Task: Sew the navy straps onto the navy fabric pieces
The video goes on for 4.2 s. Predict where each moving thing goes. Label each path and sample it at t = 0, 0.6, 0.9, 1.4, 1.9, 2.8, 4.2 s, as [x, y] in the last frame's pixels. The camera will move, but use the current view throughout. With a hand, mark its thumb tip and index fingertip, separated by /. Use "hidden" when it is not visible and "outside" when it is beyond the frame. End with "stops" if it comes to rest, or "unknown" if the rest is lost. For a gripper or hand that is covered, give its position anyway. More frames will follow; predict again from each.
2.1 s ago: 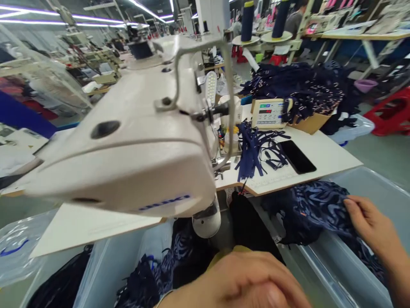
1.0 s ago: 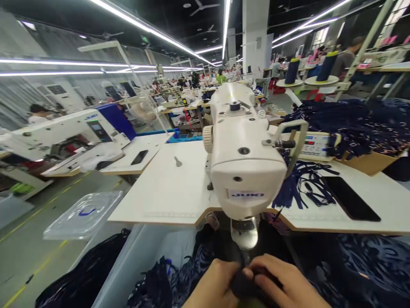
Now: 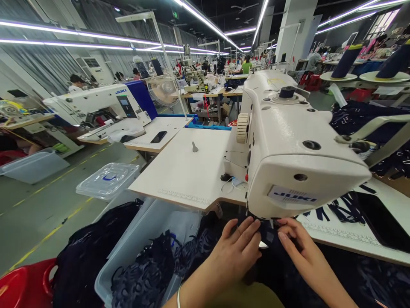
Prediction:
navy patterned fabric piece: [269, 248] [272, 252] [273, 251] [272, 254] [270, 255] [282, 261] [270, 257]
left hand: [259, 252]/[261, 237] [261, 247]/[264, 229] [261, 246]/[263, 229] [260, 246]/[263, 228] [261, 246]/[259, 227] [252, 241]/[252, 240] [250, 250]/[261, 227]
right hand: [282, 230]/[278, 223] [272, 222]/[268, 227] [273, 223]/[269, 227] [272, 222]/[268, 228] [271, 223]/[268, 229] [307, 252]/[306, 252] [272, 215]/[273, 217]

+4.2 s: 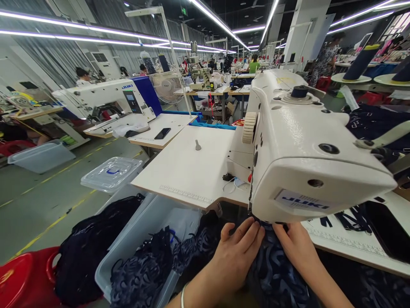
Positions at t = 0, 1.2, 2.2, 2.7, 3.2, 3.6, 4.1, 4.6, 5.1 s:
navy patterned fabric piece: [270, 261] [279, 259] [283, 268] [274, 266] [278, 267] [279, 267] [280, 264] [281, 261] [286, 261]
navy strap with metal slider: hidden hidden [304, 248] [296, 241] [287, 227] [284, 228] [278, 228] hidden hidden
left hand: [250, 252]/[263, 230] [249, 243]/[263, 229] [272, 252]/[267, 238] [256, 253]/[265, 246] [261, 260]/[274, 251] [260, 258]/[274, 247] [269, 250]/[275, 244] [270, 257]/[276, 241] [276, 250]/[274, 231]
right hand: [274, 218]/[275, 221] [318, 204]/[320, 207] [302, 217]/[289, 226] [284, 219]/[283, 217] [275, 222]/[272, 220] [273, 224]/[273, 227] [280, 220]/[277, 226] [274, 220]/[273, 224] [269, 211]/[263, 210]

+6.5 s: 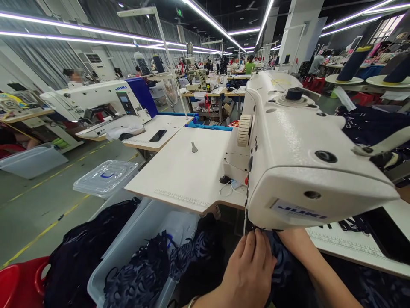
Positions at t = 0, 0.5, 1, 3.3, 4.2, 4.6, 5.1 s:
navy patterned fabric piece: [283, 269] [283, 267] [284, 267] [231, 264] [268, 293] [267, 288] [263, 286]
navy strap with metal slider: hidden hidden hidden hidden [276, 269] [280, 258] [289, 270]
left hand: [275, 256]/[268, 237] [276, 258]/[271, 239] [279, 255]/[272, 235] [212, 238]/[208, 239] [267, 268]/[274, 274] [272, 289]/[281, 291] [275, 283]/[266, 277]

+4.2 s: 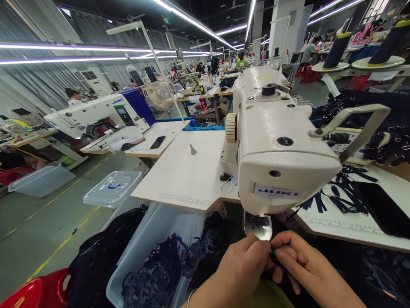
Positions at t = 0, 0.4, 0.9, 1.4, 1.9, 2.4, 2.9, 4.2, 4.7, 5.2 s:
navy patterned fabric piece: [268, 274] [266, 270] [262, 267] [263, 260] [264, 267] [265, 268] [257, 252] [263, 266] [259, 259] [271, 251]
navy strap with metal slider: [274, 252] [277, 242] [285, 252] [293, 247] [307, 275] [307, 276] [282, 225] [303, 270] [285, 234] [277, 221]
left hand: [266, 252]/[273, 257] [271, 271]/[279, 271] [273, 264]/[264, 260] [276, 262]/[273, 256] [273, 261]/[275, 256] [272, 261]/[274, 260] [261, 252]/[255, 240] [262, 259]/[267, 249] [266, 253]/[261, 244] [257, 250]/[270, 241]
right hand: [274, 246]/[270, 254] [275, 241]/[279, 254] [280, 250]/[278, 245] [281, 264]/[277, 253] [281, 263]/[284, 268] [279, 266]/[282, 269] [270, 235]/[268, 233] [277, 262]/[278, 267] [271, 242]/[269, 242] [268, 218]/[268, 215]

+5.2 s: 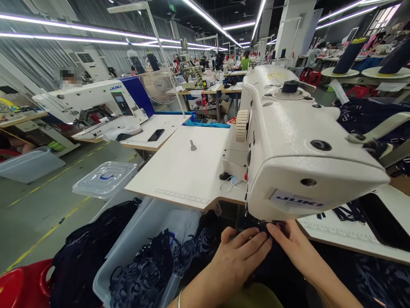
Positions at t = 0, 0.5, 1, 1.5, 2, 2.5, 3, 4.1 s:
navy patterned fabric piece: [272, 257] [276, 254] [280, 269] [275, 278] [272, 277] [268, 266] [276, 255] [278, 254]
navy strap with metal slider: [279, 226] [279, 227] [278, 228] [302, 253] [311, 280] [291, 239] hidden hidden
left hand: [257, 254]/[271, 246] [265, 246]/[268, 233] [276, 255]/[269, 247] [275, 256]/[275, 254] [272, 259]/[274, 259] [270, 254]/[265, 246] [256, 252]/[269, 246] [263, 243]/[266, 226]
right hand: [270, 223]/[269, 219] [268, 209]/[261, 211] [274, 238]/[277, 247] [284, 257]/[283, 259] [285, 269]/[286, 272] [275, 246]/[274, 245] [272, 219]/[270, 214] [265, 204]/[266, 211]

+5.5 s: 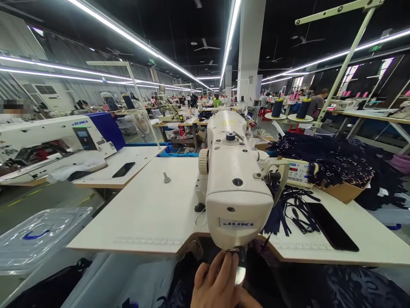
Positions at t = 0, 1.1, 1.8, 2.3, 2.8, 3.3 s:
navy patterned fabric piece: [247, 269] outside outside outside [231, 301] [246, 287]
left hand: [236, 272]/[237, 256] outside/[227, 298] outside outside/[246, 307] [221, 269]/[221, 265] [232, 284]/[240, 268]

